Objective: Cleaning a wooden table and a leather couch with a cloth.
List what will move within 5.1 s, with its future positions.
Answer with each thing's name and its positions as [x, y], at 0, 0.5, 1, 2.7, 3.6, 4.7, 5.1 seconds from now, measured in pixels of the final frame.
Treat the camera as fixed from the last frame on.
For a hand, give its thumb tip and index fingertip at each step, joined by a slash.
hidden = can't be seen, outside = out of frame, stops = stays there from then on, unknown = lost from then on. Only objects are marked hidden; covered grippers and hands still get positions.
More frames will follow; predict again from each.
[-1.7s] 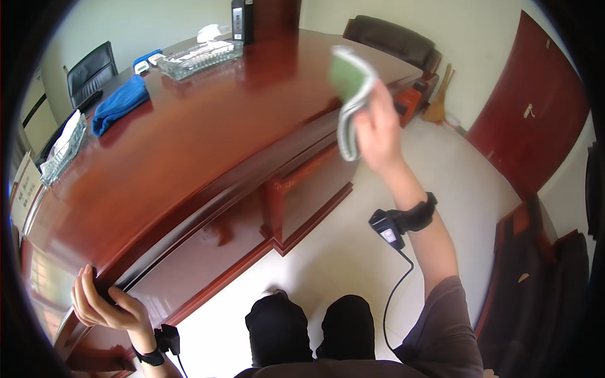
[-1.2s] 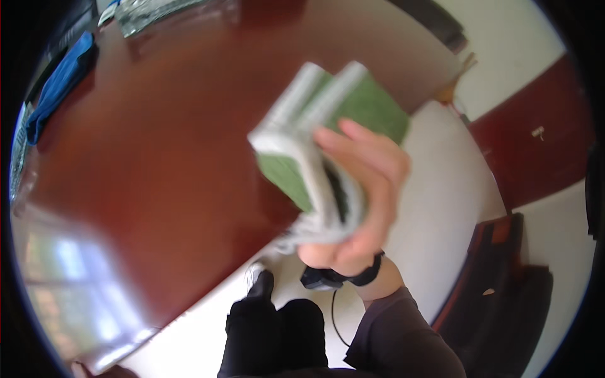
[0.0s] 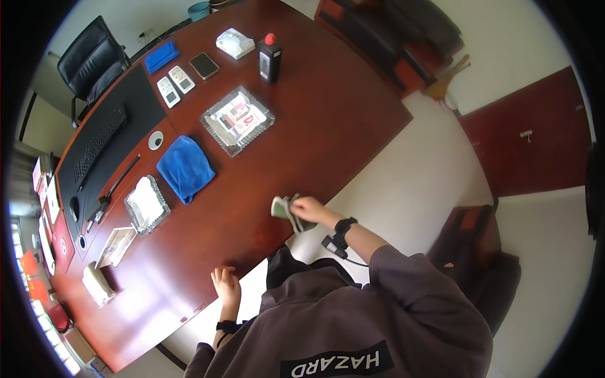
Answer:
green cloth with gray trim: [288, 212] [374, 176] [478, 203] [478, 85] [429, 17] outside outside
left hand: [230, 274]/[232, 268] [273, 224]/[278, 224] [359, 177]/[360, 179] [351, 103]/[350, 105] [339, 12]/[337, 13] [335, 26]/[334, 30] outside
right hand: [289, 207]/[295, 208] [383, 171]/[376, 172] [481, 200]/[476, 188] [478, 88]/[473, 82] [430, 20]/[425, 16] [423, 6]/[423, 7] [430, 13]/[433, 14]

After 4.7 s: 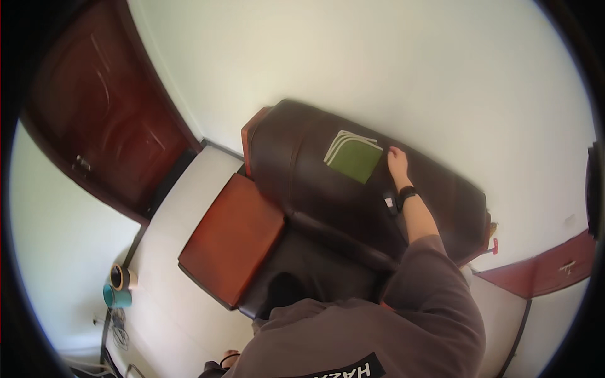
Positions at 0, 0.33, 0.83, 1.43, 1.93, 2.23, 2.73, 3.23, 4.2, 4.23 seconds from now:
green cloth with gray trim: [354, 157] [354, 157] [356, 161] [358, 156] [350, 146] [319, 127] [273, 120] [280, 139] [283, 134] [283, 133]
left hand: [233, 345]/[235, 347] [247, 247]/[245, 243] [349, 150]/[347, 146] [351, 151]/[354, 139] [361, 163]/[370, 148] [331, 134]/[330, 122] [275, 121]/[272, 112] [290, 145]/[291, 132] [302, 137]/[301, 124] [301, 137]/[301, 123]
right hand: [382, 150]/[382, 147] [405, 165]/[412, 158] [409, 171]/[412, 162] [406, 167]/[411, 160] [405, 166]/[409, 159] [406, 167]/[410, 159] [408, 168]/[412, 160] stops

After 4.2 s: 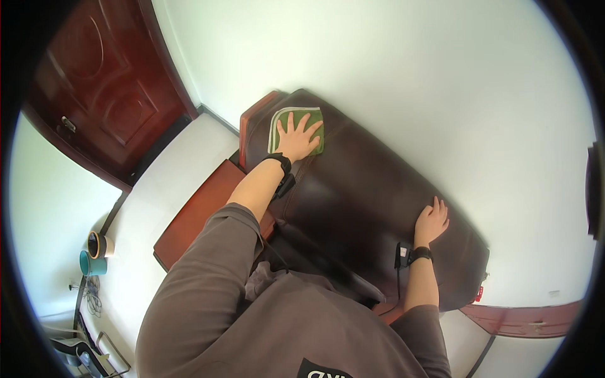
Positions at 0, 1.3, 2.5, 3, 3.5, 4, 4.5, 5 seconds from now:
green cloth with gray trim: [296, 131] [283, 199] [270, 143] [327, 145] [364, 170] [364, 170] [361, 147] [403, 179]
left hand: [317, 137]/[319, 119] [268, 191]/[258, 185] [283, 137]/[283, 123] [351, 151]/[356, 140] [354, 161]/[359, 147] [309, 132]/[309, 119] [303, 135]/[306, 120] [297, 134]/[302, 119]
right hand: [432, 205]/[437, 195] [444, 210]/[448, 199] [432, 204]/[437, 195] unknown

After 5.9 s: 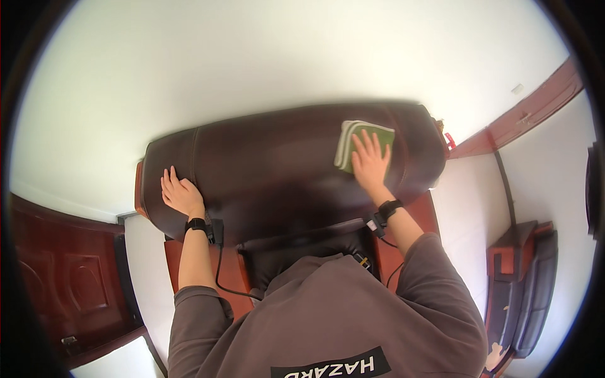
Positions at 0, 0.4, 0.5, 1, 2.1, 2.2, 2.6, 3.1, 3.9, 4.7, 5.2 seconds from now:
green cloth with gray trim: [364, 147] [253, 168] [235, 171] [283, 154] [421, 126] [423, 134] [416, 154] [313, 173] [244, 207] [390, 183] [314, 209]
left hand: [180, 178]/[172, 164] [182, 175]/[173, 162] [184, 173]/[175, 161] [182, 168]/[169, 160] [165, 183]/[156, 174] [166, 182]/[157, 173] [173, 175]/[163, 167] [189, 175]/[178, 160] [191, 175]/[180, 158] [182, 169]/[169, 158] [186, 172]/[174, 160]
right hand: [355, 151]/[355, 133] [242, 179]/[235, 160] [226, 186]/[218, 167] [278, 165]/[270, 148] [421, 128]/[422, 117] [422, 137]/[424, 125] [407, 160]/[411, 144] [308, 188]/[296, 175] [249, 219]/[231, 216] [402, 188]/[383, 186] [320, 212]/[298, 216]

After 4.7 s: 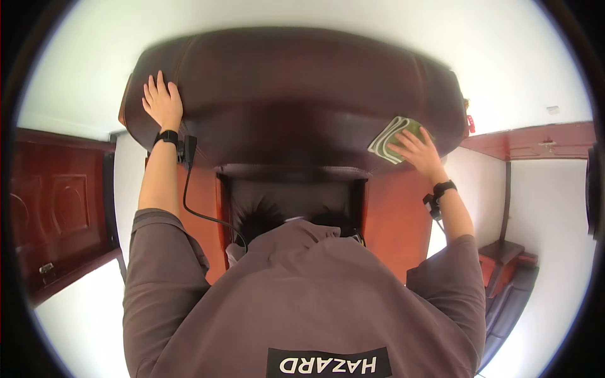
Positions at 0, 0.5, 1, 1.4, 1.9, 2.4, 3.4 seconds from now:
green cloth with gray trim: [396, 139] [305, 145] [231, 158] [251, 163] [355, 167] [384, 157] [441, 132]
left hand: [171, 80]/[160, 69] [174, 84]/[163, 71] [179, 90]/[168, 75] [173, 91]/[165, 75] [163, 91]/[157, 75] [155, 92]/[151, 76] [158, 97]/[154, 79]
right hand: [408, 149]/[387, 140] [312, 150]/[286, 148] [217, 166]/[198, 166] [265, 165]/[244, 164] [361, 176]/[347, 167] [379, 162]/[385, 147] [439, 119]/[454, 124]

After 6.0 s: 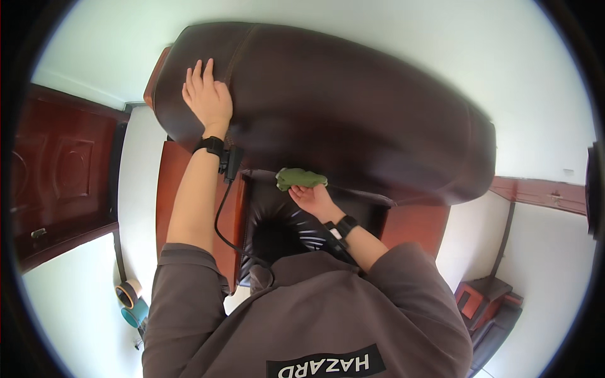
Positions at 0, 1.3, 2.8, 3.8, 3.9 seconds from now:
green cloth with gray trim: [301, 179] [402, 224] [219, 129] [337, 194] [341, 196]
left hand: [217, 78]/[213, 55] [344, 206]/[343, 204] [223, 144]/[221, 108] [350, 200]/[339, 189] [350, 203]/[340, 193]
right hand: [307, 173]/[298, 171] [421, 209]/[407, 204] [477, 194]/[483, 171] [485, 161]/[486, 140] [485, 160]/[486, 139]

